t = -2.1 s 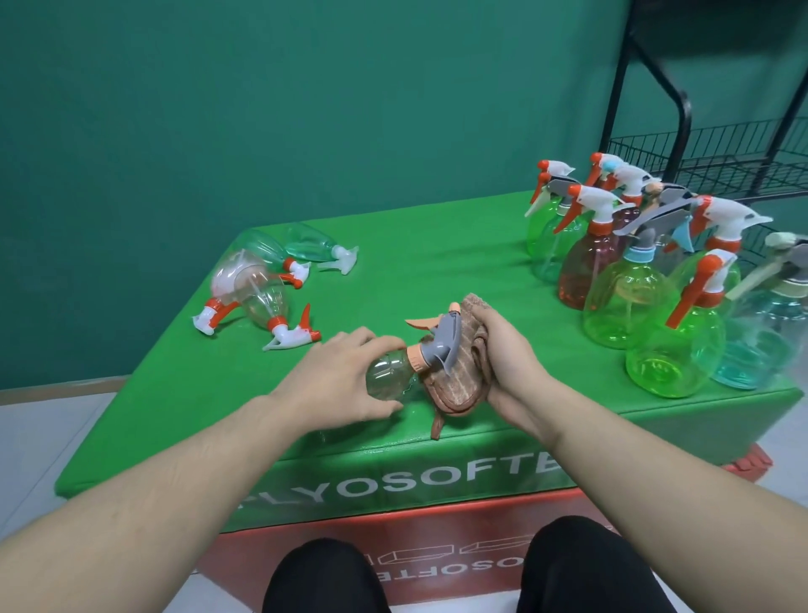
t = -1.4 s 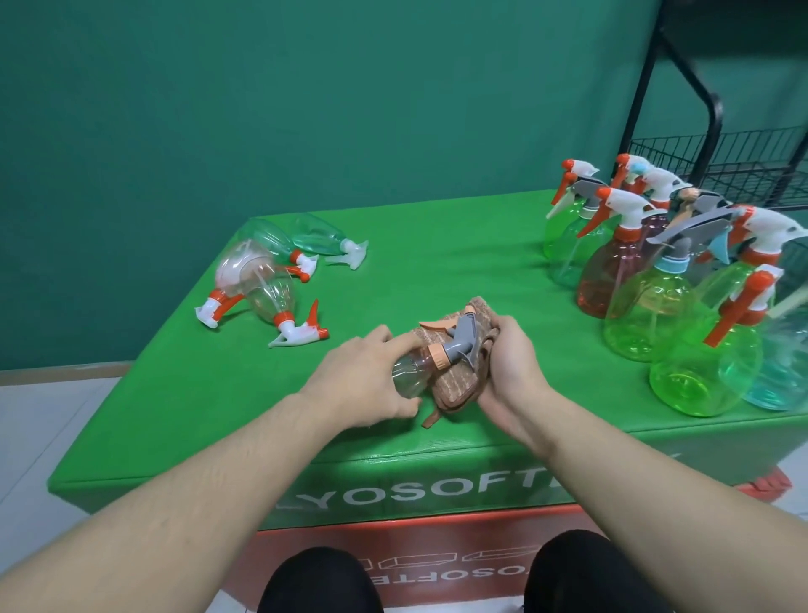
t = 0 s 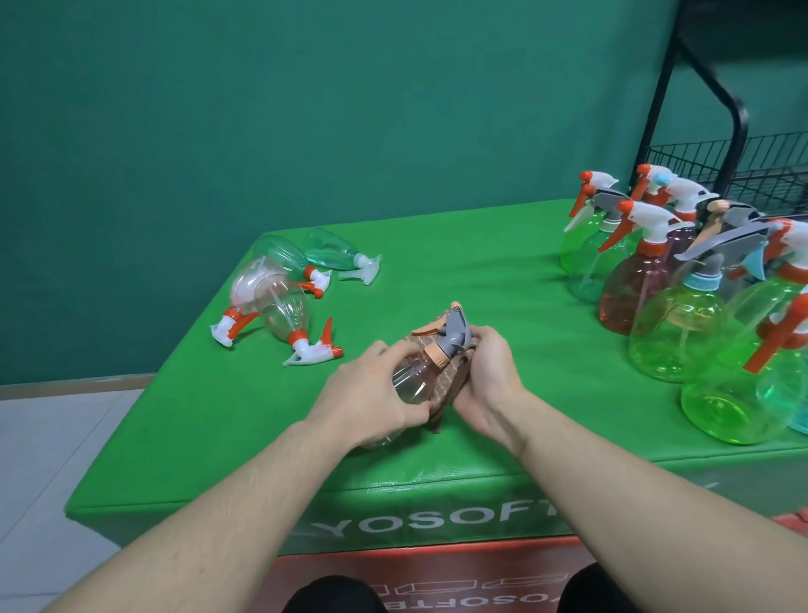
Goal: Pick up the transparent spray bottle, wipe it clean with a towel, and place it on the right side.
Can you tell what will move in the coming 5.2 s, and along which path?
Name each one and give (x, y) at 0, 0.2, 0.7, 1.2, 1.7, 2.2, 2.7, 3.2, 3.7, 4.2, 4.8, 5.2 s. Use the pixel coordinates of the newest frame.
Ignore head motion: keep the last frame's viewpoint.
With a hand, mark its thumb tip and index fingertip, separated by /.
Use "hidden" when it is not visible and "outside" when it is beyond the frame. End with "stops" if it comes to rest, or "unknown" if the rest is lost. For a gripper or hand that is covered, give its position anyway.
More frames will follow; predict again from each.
clear spray bottle with gray and peach sprayer: (414, 379) (411, 377) (411, 376) (409, 378) (405, 373) (422, 393) (424, 397) (434, 400) (429, 399) (433, 408) (439, 410) (443, 409)
brown patterned towel: (451, 374) (446, 373) (448, 374) (455, 371) (456, 373) (456, 334) (464, 351) (471, 341) (449, 345) (448, 367) (461, 369) (454, 368)
left hand: (433, 401)/(425, 338) (430, 399)/(423, 335) (432, 398)/(418, 339) (430, 397)/(415, 342) (427, 389)/(411, 343) (439, 421)/(429, 366) (444, 421)/(421, 368) (448, 430)/(424, 382) (445, 428)/(419, 382) (447, 431)/(422, 389) (451, 435)/(427, 392) (453, 433)/(434, 390)
right hand: (461, 333)/(434, 336) (462, 326)/(437, 332) (468, 335)/(462, 306) (456, 299)/(448, 285) (473, 328)/(456, 308) (462, 337)/(445, 312) (462, 401)/(448, 368) (469, 367)/(448, 352) (458, 360)/(439, 353) (448, 366)/(429, 366) (471, 370)/(468, 376) (456, 373)/(432, 371)

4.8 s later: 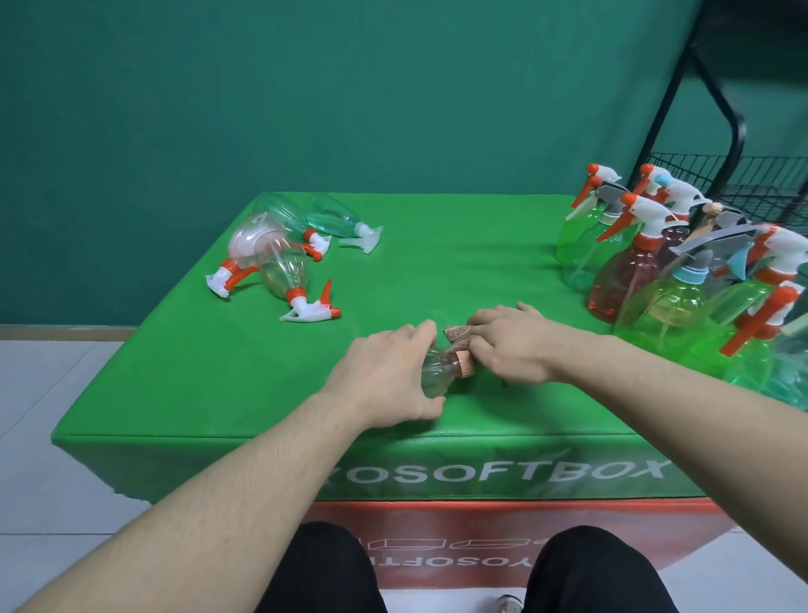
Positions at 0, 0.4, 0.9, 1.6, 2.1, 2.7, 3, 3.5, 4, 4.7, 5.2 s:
clear spray bottle with gray and peach sprayer: (436, 370) (440, 369) (436, 371) (415, 352) (422, 329) (431, 335) (432, 331) (422, 334) (431, 336) (424, 341) (431, 335)
brown patterned towel: (458, 336) (451, 335) (465, 321) (503, 350) (488, 334) (463, 305) (460, 303) (446, 301) (456, 305) (439, 311) (447, 292)
left hand: (445, 394)/(427, 352) (447, 393)/(433, 350) (446, 396)/(428, 351) (429, 376)/(420, 322) (453, 327)/(415, 293) (451, 349)/(436, 295) (462, 346)/(442, 297) (445, 350)/(430, 309) (452, 344)/(438, 312) (417, 314)/(425, 328) (426, 320)/(441, 332)
right hand: (469, 336)/(463, 344) (455, 338)/(429, 337) (480, 309)/(482, 335) (513, 311)/(501, 336) (509, 321)/(496, 320) (455, 289)/(449, 296) (458, 297)/(435, 308) (448, 306)/(435, 282) (459, 301)/(451, 274) (435, 316)/(434, 287) (447, 290)/(439, 273)

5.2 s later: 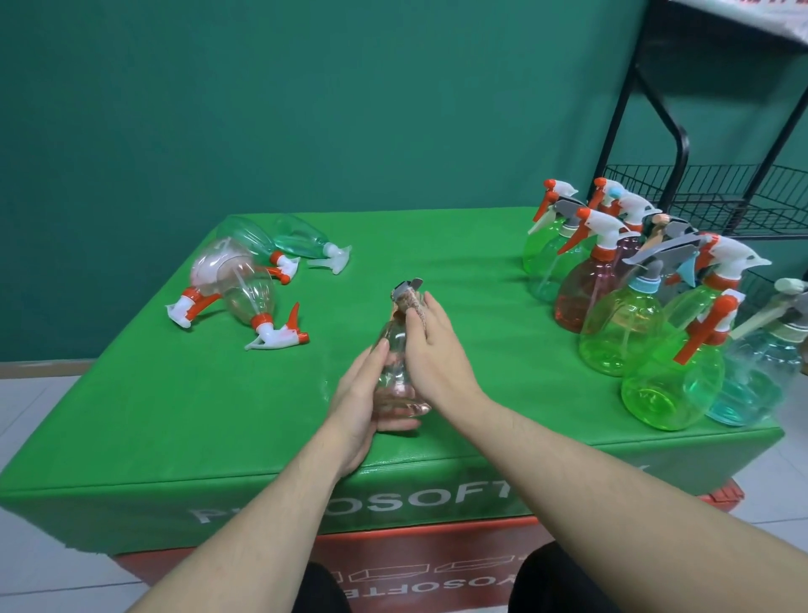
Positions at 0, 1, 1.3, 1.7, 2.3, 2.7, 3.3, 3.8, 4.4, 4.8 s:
clear spray bottle with gray and peach sprayer: (398, 358) (375, 360) (381, 353) (390, 354) (378, 354) (388, 352) (389, 348) (377, 361) (385, 352) (385, 350)
brown patterned towel: (412, 313) (393, 325) (396, 358) (389, 357) (374, 353) (384, 379) (384, 383) (368, 351) (378, 382) (385, 398)
left hand: (391, 344)/(409, 354) (362, 347)/(389, 347) (368, 334)/(381, 341) (375, 340)/(388, 332) (364, 340)/(381, 331) (368, 343)/(380, 338) (378, 339)/(393, 342) (364, 339)/(398, 343) (371, 336)/(385, 340) (373, 341)/(374, 336)
right hand: (411, 311)/(404, 293) (384, 363)/(366, 348) (380, 409)/(373, 385) (383, 371)/(382, 339) (369, 353)/(369, 321) (383, 392)/(374, 355) (381, 385)/(372, 352) (369, 334)/(362, 306) (379, 380)/(369, 347) (382, 417)/(367, 377)

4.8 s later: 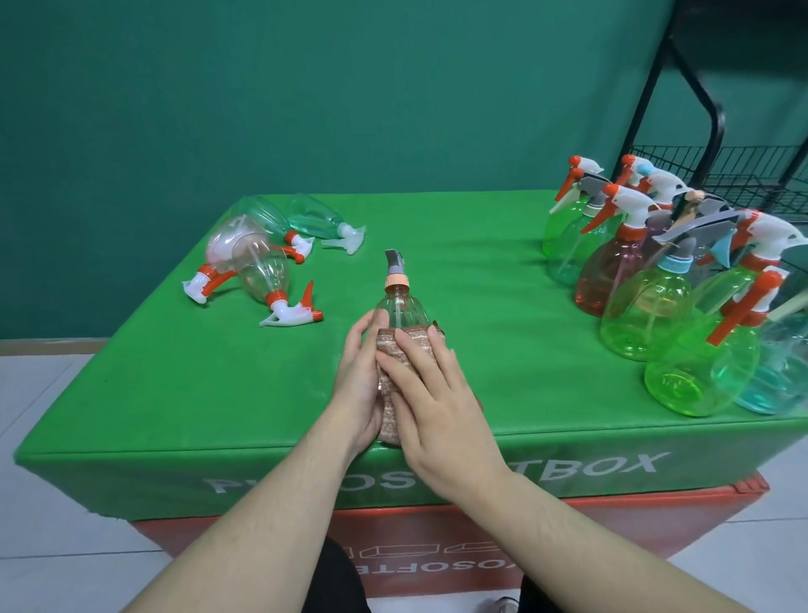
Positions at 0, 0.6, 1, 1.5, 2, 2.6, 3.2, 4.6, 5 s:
clear spray bottle with gray and peach sprayer: (400, 327) (386, 337) (391, 334) (396, 327) (392, 336) (388, 329) (395, 325) (395, 325) (386, 329)
brown patterned towel: (400, 374) (378, 325) (384, 338) (397, 372) (387, 328) (391, 359) (392, 352) (399, 364) (393, 331)
left hand: (389, 317)/(389, 313) (376, 318)/(411, 321) (381, 318)/(393, 314) (382, 316)/(386, 319) (375, 321)/(405, 317) (385, 311)/(389, 317) (391, 314)/(393, 312) (392, 320)/(389, 317) (390, 323)/(406, 313)
right hand: (397, 393)/(382, 353) (376, 313)/(371, 287) (385, 326)/(382, 299) (397, 389)/(385, 345) (385, 310)/(384, 277) (392, 360)/(387, 317) (389, 353)/(388, 306) (392, 390)/(391, 336) (389, 329)/(387, 287)

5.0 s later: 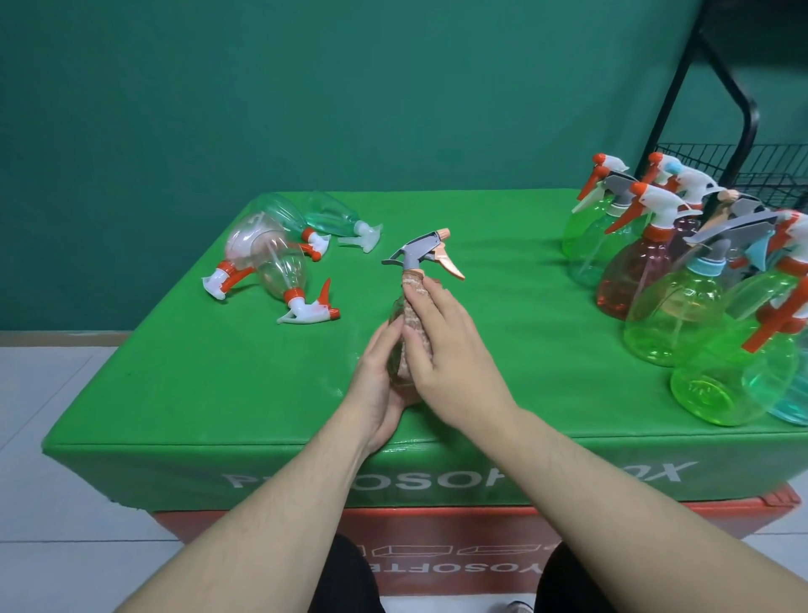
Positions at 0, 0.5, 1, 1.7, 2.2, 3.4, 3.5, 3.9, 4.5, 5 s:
brown patterned towel: (412, 331) (404, 342) (411, 363) (402, 310) (402, 340) (413, 317) (412, 326) (419, 354) (415, 329) (411, 332)
left hand: (409, 322)/(424, 312) (399, 323)/(421, 321) (401, 316)/(403, 317) (390, 316)/(426, 319) (385, 319)/(407, 314) (402, 322)/(422, 325) (403, 323)/(422, 325) (402, 314)/(400, 316) (405, 320)/(420, 313) (396, 318)/(410, 315)
right hand: (409, 328)/(407, 286) (405, 321)/(401, 287) (410, 391)/(405, 341) (395, 300)/(396, 267) (402, 328)/(402, 295) (408, 307)/(405, 277) (409, 324)/(404, 291) (414, 386)/(401, 342) (419, 328)/(413, 292) (411, 327)/(405, 295)

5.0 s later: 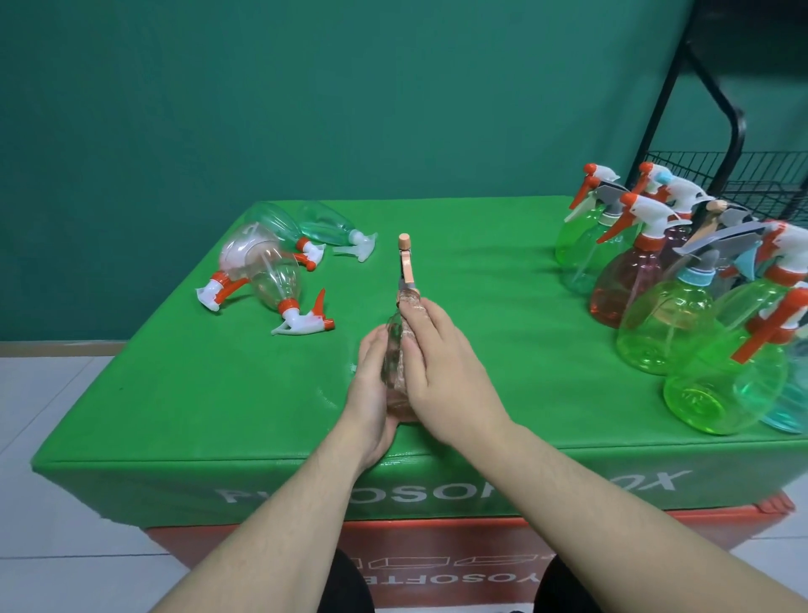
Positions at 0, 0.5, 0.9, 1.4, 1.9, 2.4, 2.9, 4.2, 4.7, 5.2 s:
brown patterned towel: (405, 344) (414, 371) (413, 349) (417, 335) (409, 368) (406, 340) (419, 328) (425, 341) (417, 362) (424, 322)
left hand: (390, 329)/(405, 326) (404, 330)/(394, 326) (410, 329)/(418, 326) (396, 336)/(410, 333) (382, 333)/(424, 345) (386, 338)/(422, 334) (391, 337)/(404, 325) (409, 341)/(412, 327) (408, 327)/(404, 332) (420, 340)/(423, 330)
right hand: (405, 340)/(399, 306) (412, 403)/(404, 351) (406, 359)/(406, 311) (409, 335)/(405, 299) (405, 402)/(392, 355) (404, 361)/(394, 318) (418, 328)/(410, 295) (429, 316)/(418, 290) (413, 385)/(402, 335) (424, 332)/(418, 291)

